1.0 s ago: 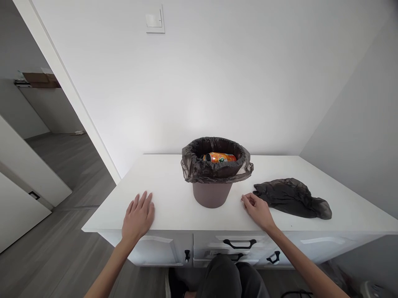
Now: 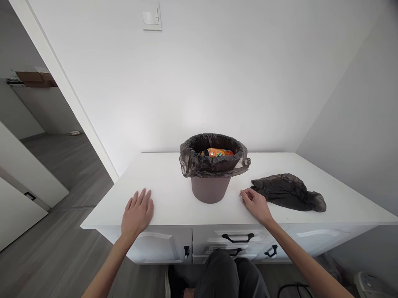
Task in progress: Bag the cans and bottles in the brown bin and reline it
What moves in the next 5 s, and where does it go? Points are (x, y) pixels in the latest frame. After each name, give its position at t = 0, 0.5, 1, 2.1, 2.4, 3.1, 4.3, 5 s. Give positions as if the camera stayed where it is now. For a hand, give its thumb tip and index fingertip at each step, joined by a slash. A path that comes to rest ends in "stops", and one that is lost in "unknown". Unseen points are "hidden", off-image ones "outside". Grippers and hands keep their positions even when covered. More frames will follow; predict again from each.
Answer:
brown plastic bin: (210, 185) (210, 185) (210, 185) (210, 185) (210, 185) (210, 185) (210, 185) (203, 203)
black trash bag with cans and bottles: (214, 156) (214, 156) (214, 156) (214, 156) (214, 156) (214, 156) (212, 158) (204, 169)
left hand: (151, 203)/(150, 192) (151, 202)/(150, 192) (151, 203)/(150, 192) (151, 202)/(150, 192) (151, 202)/(150, 191) (151, 202)/(150, 192) (187, 149)/(188, 156) (162, 143)/(155, 135)
right hand: (241, 191)/(242, 199) (241, 191)/(242, 199) (241, 191)/(242, 199) (241, 191)/(243, 199) (241, 191)/(243, 199) (241, 191)/(242, 199) (231, 153)/(235, 152) (233, 149)/(239, 153)

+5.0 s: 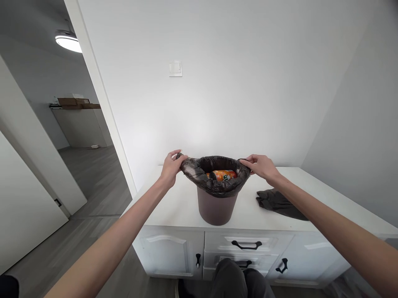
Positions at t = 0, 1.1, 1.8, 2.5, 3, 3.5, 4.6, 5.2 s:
brown plastic bin: (216, 204) (214, 194) stops
black trash bag with cans and bottles: (217, 176) (218, 170) (217, 169) (220, 167) (225, 165) (222, 169) (214, 171) (214, 172)
left hand: (189, 157)/(183, 151) (197, 159)/(201, 155) (202, 134)/(206, 146) (225, 157)/(206, 136) (213, 164)/(218, 159) (212, 166)/(218, 168) (217, 151)/(219, 158) (201, 152)/(201, 157)
right hand: (239, 161)/(244, 164) (240, 163)/(238, 160) (221, 137)/(221, 145) (207, 138)/(205, 153) (214, 133)/(215, 149) (217, 138)/(231, 165) (230, 158)/(216, 157) (225, 178)/(226, 174)

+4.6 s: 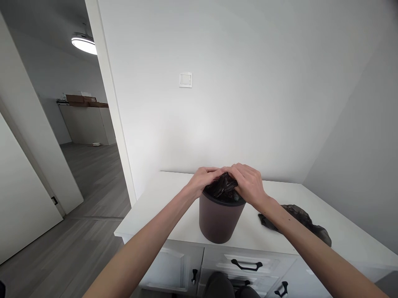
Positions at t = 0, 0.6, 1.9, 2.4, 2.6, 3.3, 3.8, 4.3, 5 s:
black trash bag with cans and bottles: (223, 188) (221, 189) (282, 170) (270, 188) (269, 187) (269, 192) stops
left hand: (228, 169)/(228, 175) (209, 165)/(208, 171) (174, 213)/(175, 211) (176, 218)/(179, 218) (176, 218)/(179, 218) (177, 218)/(180, 220) (178, 218)/(179, 216) (178, 217)/(180, 217) (181, 215)/(181, 217)
right hand: (239, 176)/(226, 175) (235, 199)/(236, 193) (298, 156)/(297, 160) (262, 188)/(264, 191) (258, 193)/(260, 197) (245, 219)/(245, 218) (244, 222)/(244, 224) stops

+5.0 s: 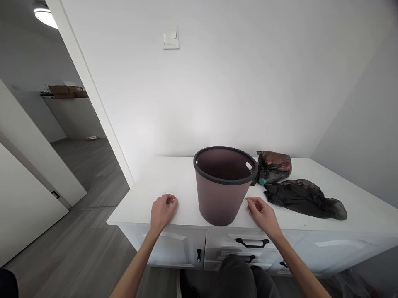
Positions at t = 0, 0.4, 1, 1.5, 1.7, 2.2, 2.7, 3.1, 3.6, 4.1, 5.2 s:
brown plastic bin: (222, 189) (222, 189) (221, 189) (216, 172) (220, 171) stops
empty black bin liner: (303, 199) (303, 199) (303, 199) (303, 199) (303, 199) (289, 203) (255, 266) (237, 282) (220, 259) (223, 241) (183, 277)
left hand: (175, 200)/(175, 202) (175, 197)/(175, 201) (175, 198)/(175, 202) (175, 199)/(175, 202) (176, 198)/(175, 202) (177, 198)/(176, 202) (221, 245)/(221, 222) (194, 211)/(196, 223) (175, 203)/(179, 205) (230, 260)/(218, 225) (127, 206)/(123, 225)
right hand: (248, 200)/(246, 201) (246, 203)/(244, 205) (222, 231)/(218, 234) (230, 205)/(226, 200) (258, 200)/(260, 193) (273, 221)/(267, 211) (273, 246)/(256, 237) (286, 240)/(272, 225) (268, 233)/(246, 223) (249, 242)/(240, 248) (200, 274)/(192, 264)

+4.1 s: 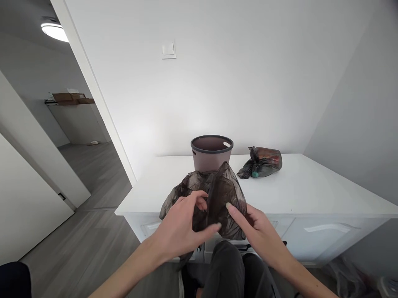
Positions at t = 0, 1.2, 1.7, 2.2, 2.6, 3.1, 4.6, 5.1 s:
empty black bin liner: (207, 201) (177, 215) (203, 168) (218, 140) (208, 148) hidden (210, 165) (211, 165)
left hand: (215, 220)/(208, 200) (142, 165)/(138, 184) unknown
right hand: (229, 206)/(224, 215) (194, 237)/(188, 231) unknown

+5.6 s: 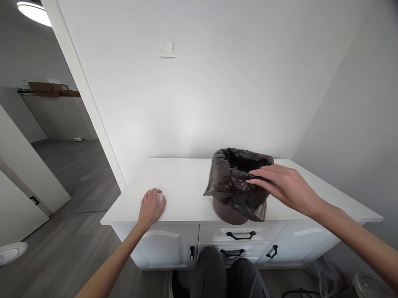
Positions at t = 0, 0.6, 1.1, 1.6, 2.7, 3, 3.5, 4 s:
brown plastic bin: (234, 206) (289, 191) stops
empty black bin liner: (239, 180) (304, 173) (310, 174) stops
left hand: (164, 197)/(162, 194) (163, 197)/(162, 194) (168, 198)/(164, 190) (178, 190)/(172, 182) (180, 187)/(174, 180) (182, 187)/(176, 179) (208, 186)/(200, 177) (223, 203)/(219, 189)
right hand: (253, 183)/(247, 177) (303, 169)/(304, 161) (237, 199)/(238, 190) unknown

